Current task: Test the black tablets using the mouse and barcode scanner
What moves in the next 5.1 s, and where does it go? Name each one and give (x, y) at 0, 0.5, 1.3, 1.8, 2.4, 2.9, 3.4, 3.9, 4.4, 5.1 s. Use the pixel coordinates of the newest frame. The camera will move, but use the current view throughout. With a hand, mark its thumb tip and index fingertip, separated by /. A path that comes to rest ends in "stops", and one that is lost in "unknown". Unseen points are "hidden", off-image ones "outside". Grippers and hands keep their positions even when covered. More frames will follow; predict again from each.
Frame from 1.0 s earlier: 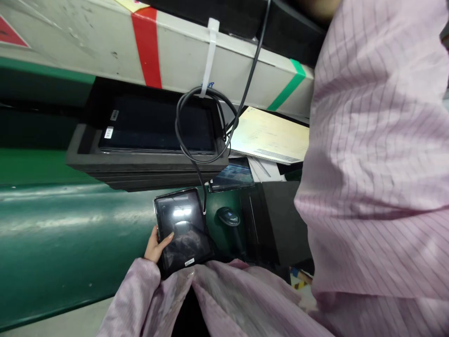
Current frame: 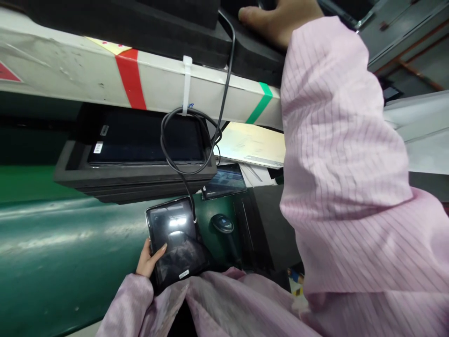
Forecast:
black wired mouse: hidden outside (259, 6) (260, 6) (259, 7) (252, 3) outside stops

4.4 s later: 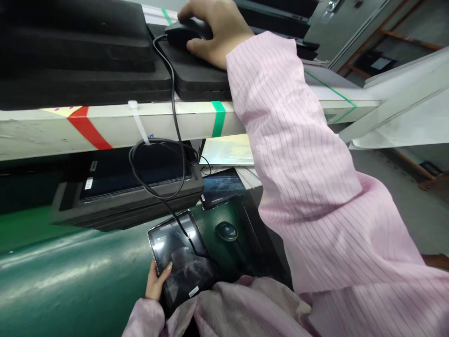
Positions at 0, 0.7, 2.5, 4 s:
black wired mouse: (189, 33) (191, 31) (198, 43) (198, 43)
black handheld barcode scanner: (229, 236) (229, 236) (228, 264) hidden
right hand: (198, 50)/(180, 20) (195, 47)/(185, 18) (227, 271)/(232, 247) unknown

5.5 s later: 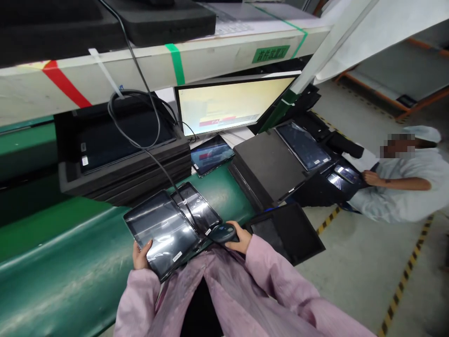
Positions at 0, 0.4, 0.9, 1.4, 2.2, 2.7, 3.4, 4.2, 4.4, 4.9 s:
black tablet with white label: (161, 232) (157, 234) (160, 235) (158, 235) (173, 228) (192, 215) stops
black wired mouse: (144, 2) (144, 2) (144, 2) (144, 2) (144, 2) (144, 2) (144, 2) outside stops
black handheld barcode scanner: (223, 234) (220, 231) (220, 232) (221, 232) (228, 212) (227, 205) (226, 192) stops
left hand: (152, 239)/(145, 235) (148, 241)/(142, 238) (151, 240)/(145, 237) (149, 239)/(142, 236) (163, 232)/(157, 229) (184, 216)/(178, 214) stops
right hand: (227, 245)/(226, 224) (224, 243)/(223, 221) (223, 244)/(223, 222) (225, 243)/(224, 222) (229, 221)/(233, 203) unknown

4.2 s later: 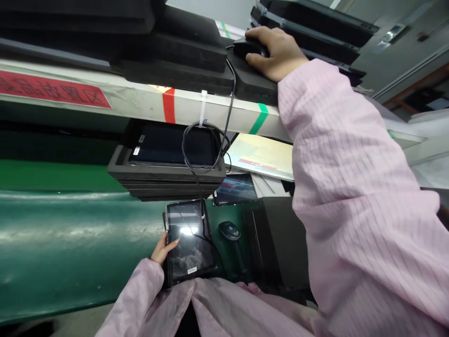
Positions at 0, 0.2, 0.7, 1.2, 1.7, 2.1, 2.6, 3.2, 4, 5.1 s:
black wired mouse: (251, 50) (250, 47) (252, 48) (253, 48) (257, 50) (261, 50) stops
right hand: (249, 61)/(245, 32) (250, 62)/(246, 33) (251, 61)/(248, 32) (252, 62)/(250, 36) (258, 63)/(256, 39) (262, 62)/(262, 41) stops

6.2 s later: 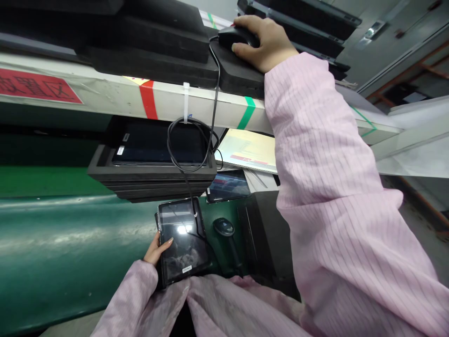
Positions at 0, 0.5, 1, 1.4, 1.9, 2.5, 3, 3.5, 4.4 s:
black wired mouse: (237, 38) (236, 38) (231, 36) (235, 36) (232, 35) (233, 33) (253, 17) (245, 44) (241, 43)
right hand: (237, 53)/(235, 21) (236, 56)/(233, 16) (232, 52)/(227, 17) (237, 51)/(233, 20) (233, 51)/(230, 14) (233, 51)/(225, 16) (256, 39)/outside (241, 57)/(236, 28) (240, 52)/(234, 26)

